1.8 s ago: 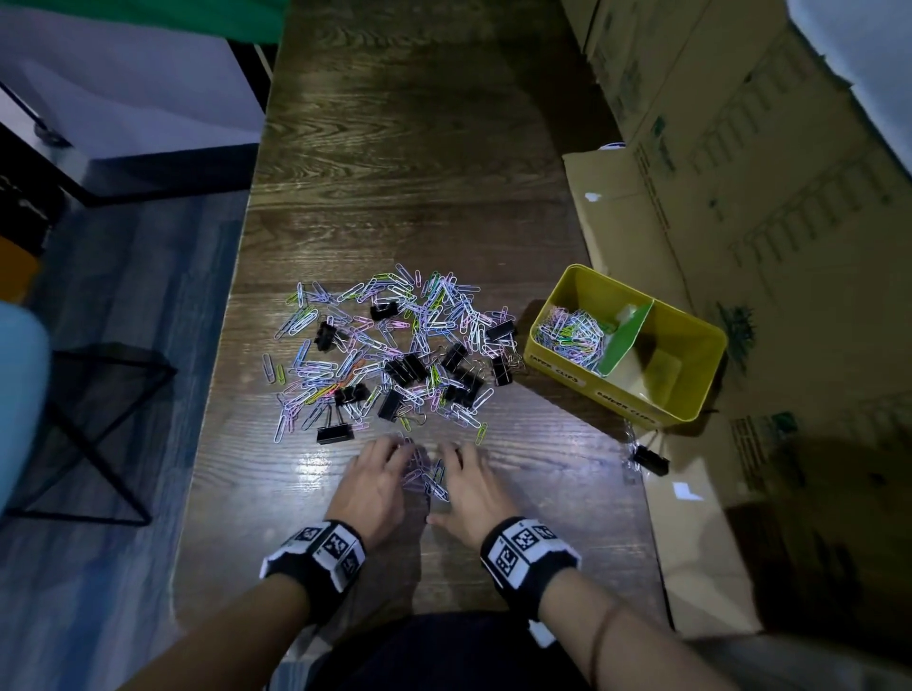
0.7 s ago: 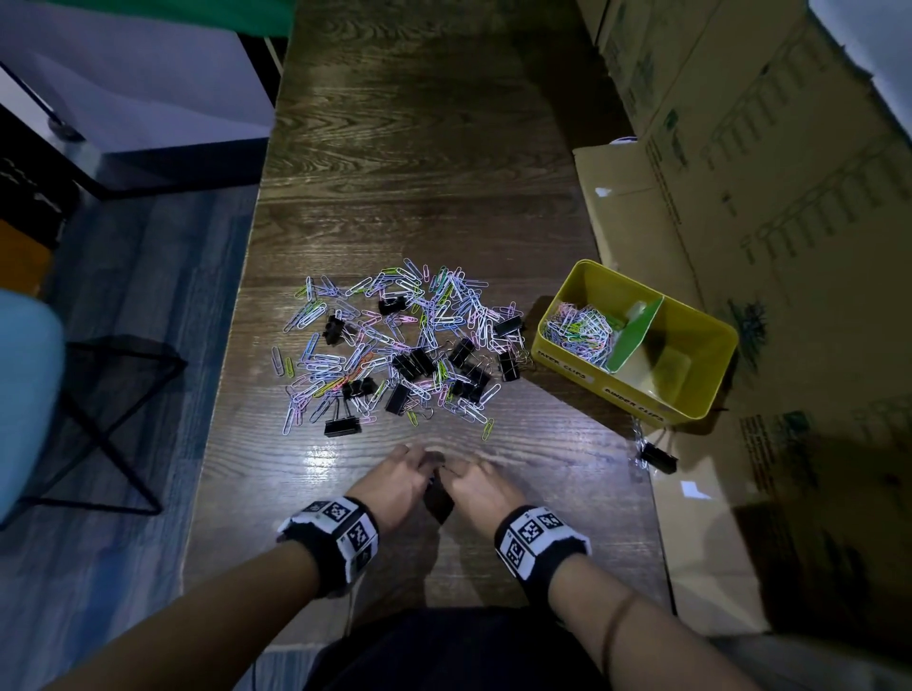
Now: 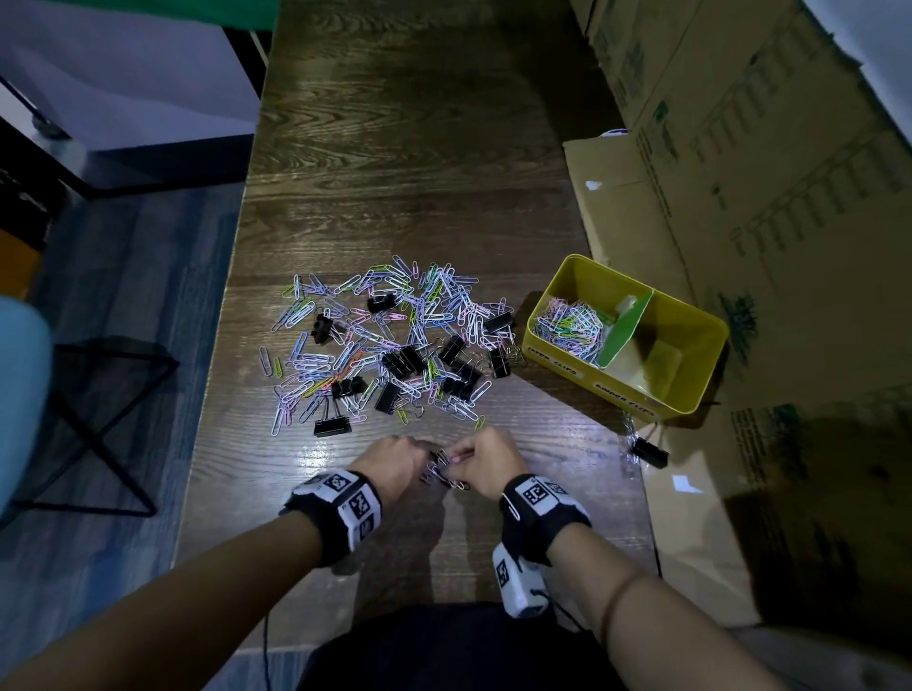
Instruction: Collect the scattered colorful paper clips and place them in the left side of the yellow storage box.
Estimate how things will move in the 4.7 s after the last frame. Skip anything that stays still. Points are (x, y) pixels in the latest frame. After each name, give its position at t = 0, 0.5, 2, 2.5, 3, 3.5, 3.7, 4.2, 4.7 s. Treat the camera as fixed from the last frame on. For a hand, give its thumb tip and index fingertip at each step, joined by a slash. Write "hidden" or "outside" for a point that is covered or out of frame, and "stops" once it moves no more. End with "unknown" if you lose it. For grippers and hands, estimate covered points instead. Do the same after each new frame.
bunch of colorful paper clips: (442, 467) (518, 395) hidden hidden hidden hidden hidden hidden hidden
few colorful paper clips: hidden (431, 470) hidden hidden (494, 411) (608, 288) hidden hidden hidden
left hand: (414, 465)/(424, 460) (429, 425)/(424, 422) (404, 500)/(409, 478) (407, 468)/(414, 450) (478, 370)/(475, 374) (564, 309)/(577, 307) (480, 320)/(495, 318) (326, 432)/(329, 374) (330, 411)/(345, 388)
right hand: (446, 475)/(445, 460) (513, 397)/(520, 382) (429, 476)/(439, 458) (439, 486)/(427, 475) (495, 416)/(487, 410) (608, 289)/(606, 282) (564, 296)/(559, 279) (390, 417)/(370, 381) (374, 417)/(377, 394)

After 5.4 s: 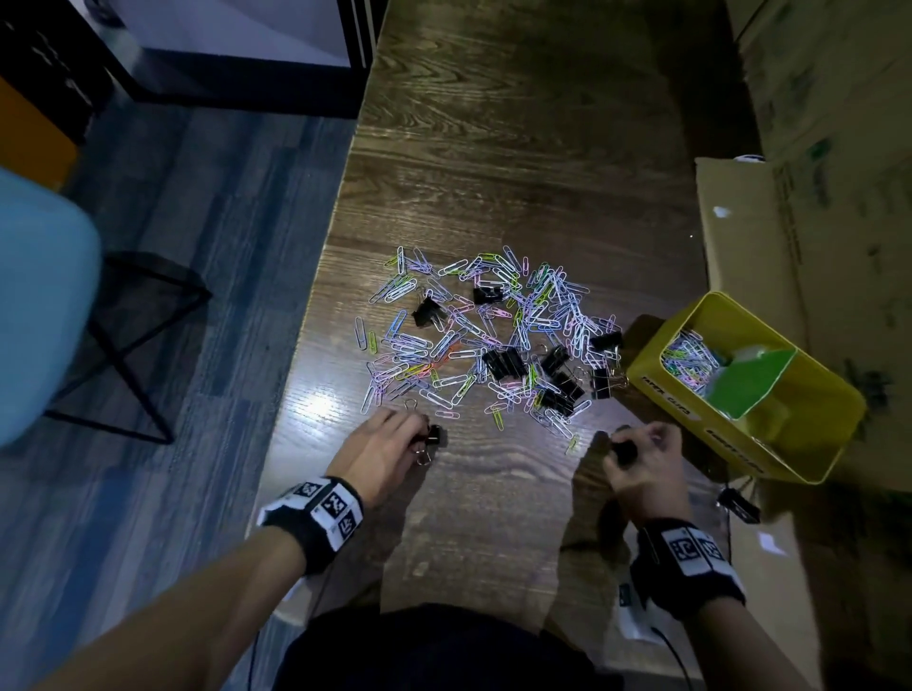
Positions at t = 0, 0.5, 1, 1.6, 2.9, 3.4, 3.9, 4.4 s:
black binder clip: (422, 450) (511, 487) (547, 490) (591, 493) stops
black binder clip: (432, 435) (521, 474) (566, 453) (577, 460) stops
bunch of colorful paper clips: (406, 379) (406, 379) (424, 378) (446, 423) (442, 411) (525, 383) (807, 367) (776, 318)
left hand: (416, 448)/(420, 436) (500, 494)/(525, 462) (423, 385)/(414, 349) (440, 415)/(449, 385) (398, 404)/(406, 389) (417, 356)/(425, 334) (712, 301)/(716, 283) (707, 338)/(714, 341)
right hand: (612, 463)/(618, 447) (545, 446)/(539, 421) (563, 489)/(548, 480) (454, 437)/(453, 402) (462, 419)/(468, 403) (520, 395)/(530, 375) (802, 387)/(798, 366) (754, 334)/(765, 323)

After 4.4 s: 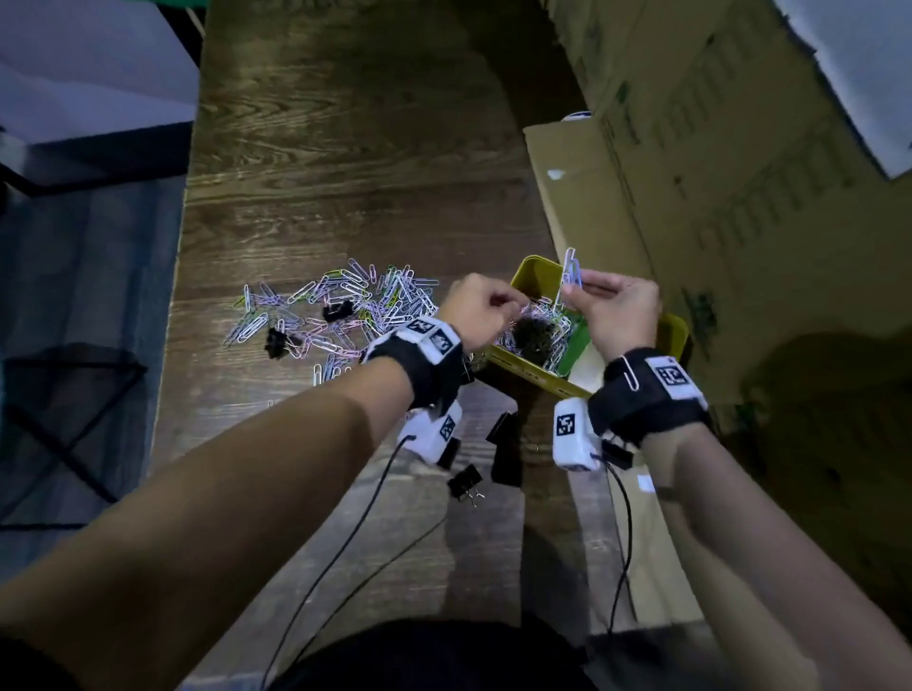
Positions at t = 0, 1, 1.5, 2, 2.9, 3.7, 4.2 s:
bunch of colorful paper clips: hidden (332, 416) (333, 441) (315, 458) (323, 449) (338, 441) (389, 376)
left hand: (517, 305)/(527, 305) (294, 444)/(338, 405) (323, 445)/(335, 407) (315, 483)/(312, 435) (297, 474)/(310, 450) (311, 468)/(321, 442) (308, 387)/(304, 362)
right hand: (562, 289)/(575, 276) (363, 447)/(350, 400) (333, 456)/(337, 414) (329, 475)/(321, 433) (345, 457)/(333, 451) (346, 450)/(342, 433) (394, 390)/(401, 358)

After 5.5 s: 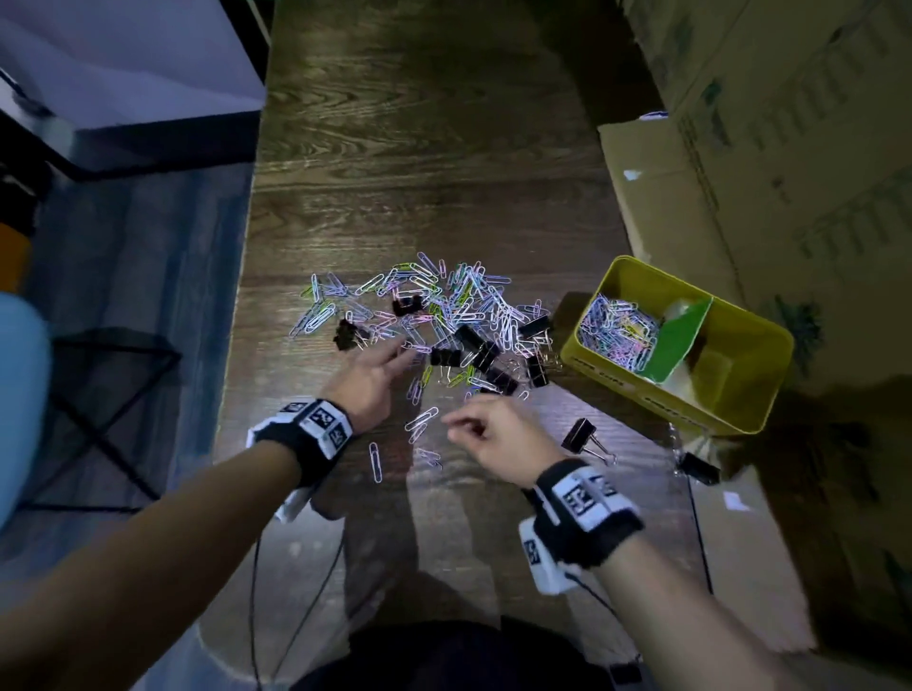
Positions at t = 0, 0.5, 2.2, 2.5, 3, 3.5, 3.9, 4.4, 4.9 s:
bunch of colorful paper clips: (422, 433) (413, 433) (388, 476) (387, 473) (392, 478) (506, 376) (679, 268) hidden hidden
left hand: (377, 382)/(411, 346) (370, 451)/(413, 423) (371, 519)/(375, 498) (384, 477)/(386, 460) (376, 473)/(373, 463) (449, 360)/(432, 363) (653, 299)/(638, 311) (523, 322)/(523, 330) (403, 496)/(401, 473)
right hand: (449, 433)/(439, 422) (444, 407)/(424, 373) (414, 477)/(409, 475) (409, 480)/(396, 480) (404, 481)/(399, 468) (509, 396)/(516, 376) (668, 291)/(684, 278) (617, 314)/(639, 301) (420, 495)/(431, 467)

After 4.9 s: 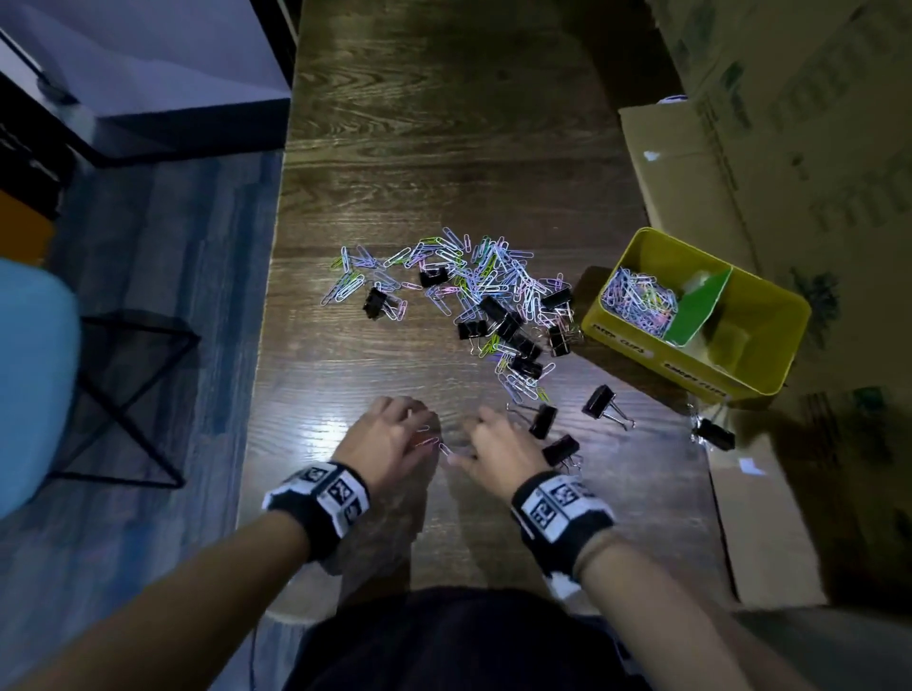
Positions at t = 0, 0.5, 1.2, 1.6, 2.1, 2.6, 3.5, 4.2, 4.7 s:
black binder clip: (375, 302) (375, 302) (375, 302) (375, 302) (375, 302) (373, 292) (497, 410) stops
black binder clip: (433, 276) (433, 276) (433, 276) (433, 276) (433, 276) (434, 275) (467, 342) hidden hidden
few pink paper clips: (432, 442) (436, 442) (414, 409) (558, 267) hidden hidden hidden hidden hidden
bunch of colorful paper clips: hidden hidden hidden hidden hidden hidden (370, 260) (448, 251) (422, 327)
left hand: (433, 451)/(428, 433) (414, 470)/(426, 445) (411, 431)/(411, 419) (555, 293)/(555, 283) (639, 295)/(645, 275) (386, 302)/(385, 273) (438, 335)/(443, 311) (471, 260)/(460, 218) (437, 353)/(445, 315)
right hand: (448, 452)/(458, 428) (468, 453)/(461, 452) (460, 446)/(450, 449) (561, 360)/(568, 332) (673, 283)/(671, 268) (466, 282)/(452, 252) (470, 320)/(461, 317) (468, 350)/(469, 306) (491, 352)/(501, 310)

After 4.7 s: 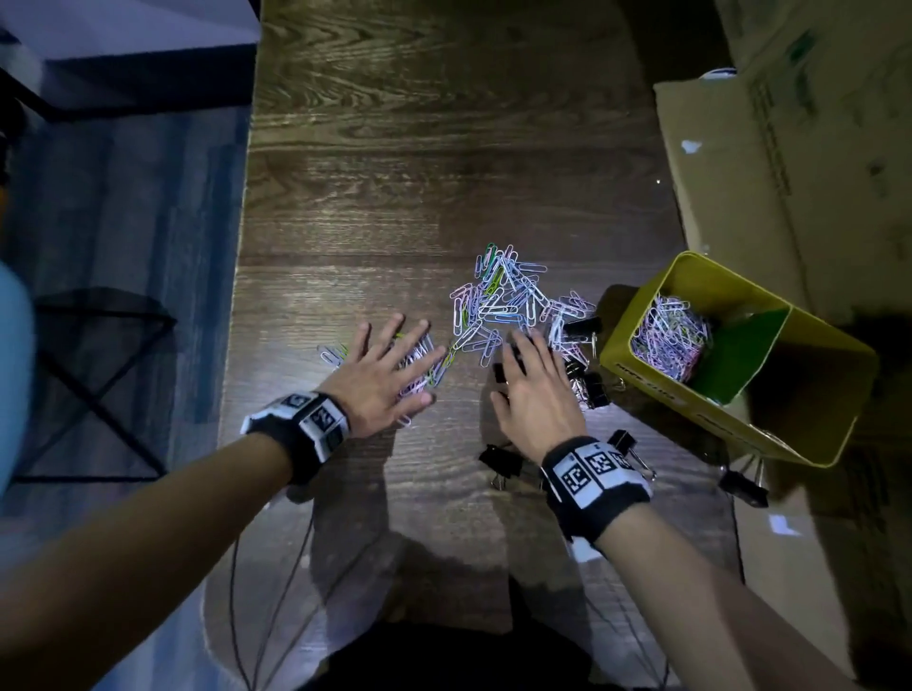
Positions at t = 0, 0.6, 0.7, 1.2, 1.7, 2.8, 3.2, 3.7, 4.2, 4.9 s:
bunch of colorful paper clips: (416, 365) (438, 368) (430, 391) (405, 416) (387, 437) (451, 436) (713, 370) (754, 294) (676, 336) hidden
left hand: (433, 393)/(443, 343) (457, 416)/(466, 364) (440, 440)/(454, 388) (397, 423)/(385, 368) (389, 462)/(371, 397) (370, 406)/(373, 392) (625, 307)/(632, 292) (666, 327)/(694, 312) (402, 353)/(415, 322) (392, 510)/(388, 426)
right hand: (495, 389)/(507, 338) (502, 391)/(524, 344) (507, 392)/(524, 344) (416, 404)/(442, 332) (398, 465)/(418, 376) (457, 431)/(465, 406) (702, 361)/(725, 342) (723, 302)/(755, 295) (653, 318)/(653, 296) (405, 503)/(403, 426)

